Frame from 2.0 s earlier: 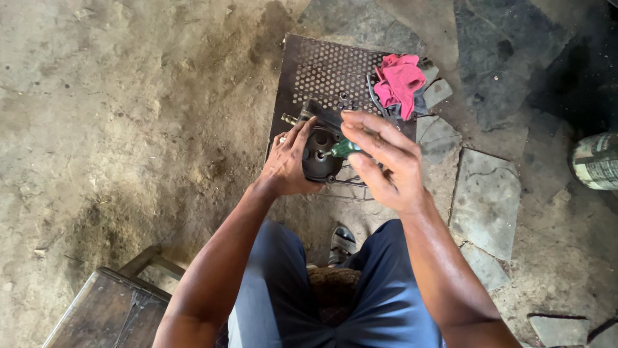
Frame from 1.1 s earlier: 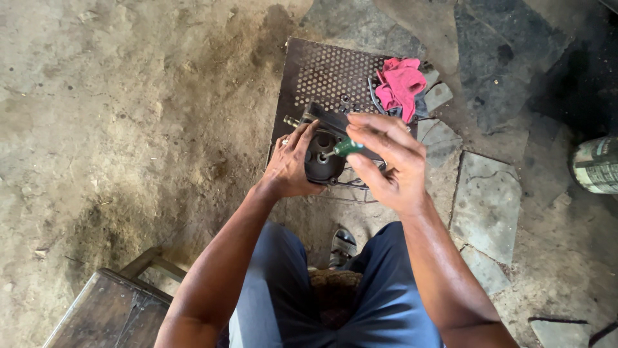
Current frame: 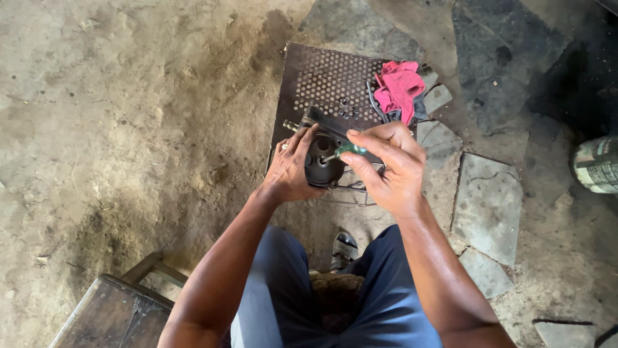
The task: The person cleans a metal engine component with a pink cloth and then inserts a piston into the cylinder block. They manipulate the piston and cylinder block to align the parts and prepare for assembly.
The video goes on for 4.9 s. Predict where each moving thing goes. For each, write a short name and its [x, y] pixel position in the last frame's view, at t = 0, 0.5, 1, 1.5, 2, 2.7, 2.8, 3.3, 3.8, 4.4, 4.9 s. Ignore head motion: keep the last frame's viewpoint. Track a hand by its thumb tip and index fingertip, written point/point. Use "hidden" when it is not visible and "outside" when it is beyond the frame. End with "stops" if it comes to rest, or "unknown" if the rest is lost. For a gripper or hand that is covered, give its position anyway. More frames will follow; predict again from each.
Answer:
green-handled screwdriver: [340, 154] [367, 148] [417, 92] [380, 134] [380, 134] [380, 140] stops
round metal housing cover: [322, 160] [325, 158] [319, 154] [317, 150] [316, 145] [324, 56] [324, 51] [320, 83] [318, 94] [323, 84] [323, 84]
pink cloth: [398, 89] [398, 89] [398, 89] [398, 89] [398, 89] [398, 89] [398, 89] [398, 89] [398, 89] [450, 81] [548, 244]
left hand: [323, 193]/[313, 123] [325, 189]/[311, 119] [324, 182]/[306, 117] [322, 182]/[304, 116] [326, 174]/[297, 109] [315, 33]/[334, 51] [310, 26]/[332, 46] [307, 59]/[319, 71] [318, 61]/[311, 78] [351, 95]/[359, 83] [468, 199]/[491, 192]
right hand: [343, 157]/[353, 135] [375, 150]/[401, 129] [432, 119]/[438, 121] [394, 151]/[399, 152] [390, 143]/[398, 138] [393, 140]/[399, 137] [394, 141]/[399, 138] [393, 141]/[398, 137] [385, 145]/[397, 126] [480, 106]/[504, 88] [548, 282]/outside

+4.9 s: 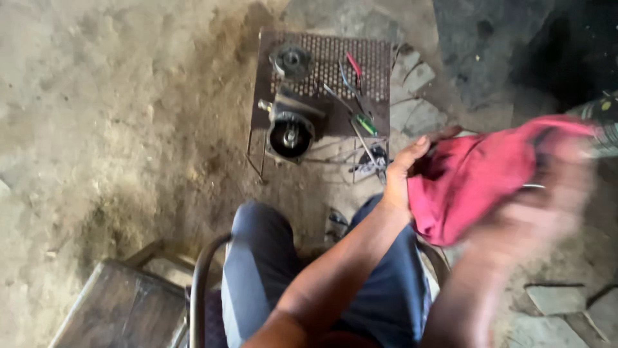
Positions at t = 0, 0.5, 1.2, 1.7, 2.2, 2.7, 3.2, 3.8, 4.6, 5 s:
pink cloth: [478, 179] [370, 200] [325, 186] [405, 78] [385, 83] [380, 82] [385, 77] [284, 142] [278, 120] [299, 142]
left hand: [418, 151]/[442, 143] [393, 258]/[379, 184] [304, 187]/[314, 183] [269, 93]/[261, 104] [270, 104]/[267, 116] [266, 110]/[269, 102] [257, 97]/[255, 89] [280, 148]/[273, 115] [280, 119]/[277, 103] [296, 141]/[304, 129]
right hand: [462, 204]/[537, 168] [395, 174]/[388, 186] [317, 211]/[311, 191] [394, 78]/[402, 72] [382, 95]/[383, 80] [381, 103]/[388, 77] [400, 76]/[398, 68] [354, 123]/[355, 114] [354, 149]/[354, 145] [352, 151]/[351, 147]

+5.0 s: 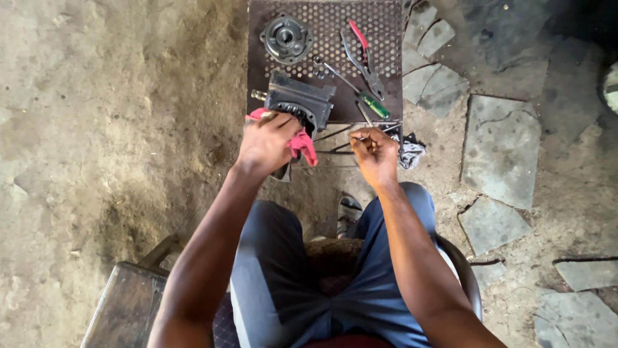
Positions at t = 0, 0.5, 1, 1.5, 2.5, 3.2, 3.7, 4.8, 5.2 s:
pink cloth: [293, 140] [271, 155] [221, 144] [240, 162] [272, 170] [264, 167] [297, 162] [325, 184] [315, 182]
splined steel shaft with roller gear: [295, 114] [295, 114] [295, 114] [295, 114] [278, 130] [367, 111] [365, 125] [335, 113] [372, 93]
left hand: [289, 139]/[296, 126] [279, 159]/[259, 127] [212, 155]/[206, 124] [239, 146]/[239, 124] [282, 157]/[265, 116] [281, 162]/[266, 134] [330, 186]/[318, 131] [335, 166]/[325, 162] [327, 165]/[318, 152]
right hand: [354, 141]/[353, 137] [297, 140]/[268, 125] [230, 189]/[235, 180] [302, 104]/[286, 97] [277, 115]/[273, 125] [455, 71]/[434, 87] [480, 88]/[453, 105] [329, 92]/[338, 73] [391, 66]/[367, 50]

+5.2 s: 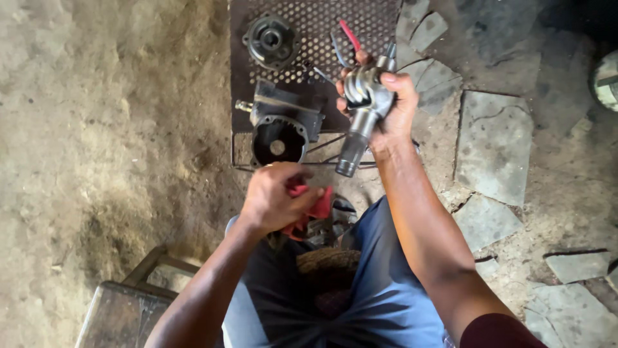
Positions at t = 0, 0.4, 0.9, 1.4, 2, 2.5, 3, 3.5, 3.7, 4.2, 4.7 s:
pink cloth: [307, 208] [337, 153] [337, 182] [336, 187] [341, 146] [350, 153] [316, 150] [353, 133] [349, 125] [358, 161] [329, 146]
splined steel shaft with roller gear: [367, 102] [369, 94] [370, 99] [368, 96] [390, 85] stops
left hand: [320, 189]/[310, 173] [340, 148]/[318, 121] [345, 174]/[326, 169] [337, 172]/[325, 161] [349, 161]/[339, 144] [346, 136]/[332, 135] [305, 140]/[294, 137] [367, 140]/[350, 123] [355, 125]/[343, 111] [328, 118]/[334, 119] [322, 149]/[308, 127]
right hand: [388, 76]/[360, 53] [389, 87]/[360, 47] [390, 90]/[364, 48] [396, 83]/[359, 45] [422, 66]/[403, 40] [418, 70]/[401, 41] [419, 70]/[399, 42] [421, 70]/[401, 47] [421, 70]/[406, 48] [416, 71]/[404, 43] [419, 70]/[400, 46]

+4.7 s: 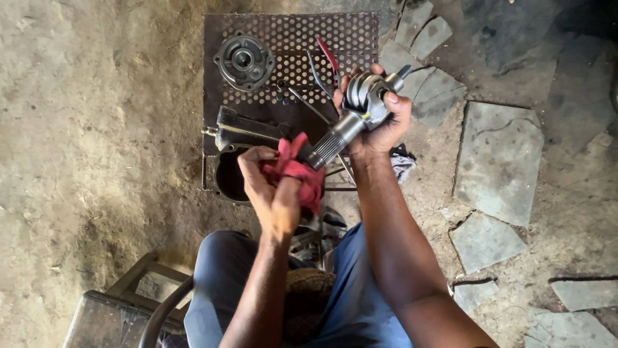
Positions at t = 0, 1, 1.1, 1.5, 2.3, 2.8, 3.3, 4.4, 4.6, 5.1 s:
pink cloth: [295, 176] [323, 183] [324, 184] [321, 208] [346, 209] [324, 197] [314, 160] [334, 129] [332, 133] [322, 171]
splined steel shaft with roller gear: [362, 109] [360, 110] [359, 111] [365, 115] [363, 110] [362, 106] [364, 104] [357, 104] [356, 106] [349, 112]
left hand: [287, 179]/[272, 156] [308, 151]/[304, 164] [305, 150]/[302, 166] [302, 165]/[308, 180] [342, 181]/[344, 184] [337, 178]/[330, 167] [302, 157]/[301, 146] [357, 141]/[334, 126] [355, 146]/[346, 135] [321, 136]/[338, 132]
right hand: [392, 94]/[376, 67] [386, 95]/[371, 66] [388, 97]/[369, 66] [400, 99]/[369, 64] [406, 87]/[363, 55] [399, 87]/[370, 49] [398, 85]/[372, 48] [376, 90]/[364, 51] [380, 93]/[353, 54] [375, 96]/[339, 60]

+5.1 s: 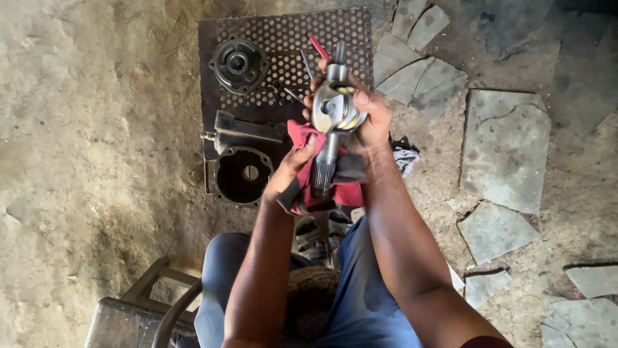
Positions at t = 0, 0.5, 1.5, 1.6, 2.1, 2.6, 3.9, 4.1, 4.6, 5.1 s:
pink cloth: [314, 174] [303, 210] [197, 193] [200, 193] [204, 192] [201, 188] [197, 189] [204, 191] [242, 206] [236, 200]
splined steel shaft with roller gear: [335, 115] [360, 103] [338, 110] [338, 101] [311, 68] [307, 66] [294, 65] stops
dark metal gear housing: [246, 159] [246, 159] [246, 159] [246, 159] [246, 159] [246, 159] [246, 159] [246, 159] [247, 162] [235, 164]
left hand: [311, 139]/[328, 134] [302, 190]/[307, 183] [192, 199]/[187, 178] [194, 201]/[190, 182] [199, 202]/[194, 185] [206, 202]/[195, 184] [190, 191]/[188, 168] [214, 195]/[201, 173] [250, 192]/[236, 183] [241, 192]/[225, 180]
right hand: [359, 98]/[322, 62] [390, 73]/[366, 60] [323, 90]/[334, 59] [317, 86]/[332, 59] [287, 68]/[307, 23] [283, 66]/[303, 21] [310, 140]/[311, 141] [305, 135]/[308, 136] [275, 129]/[279, 118] [252, 140]/[264, 130]

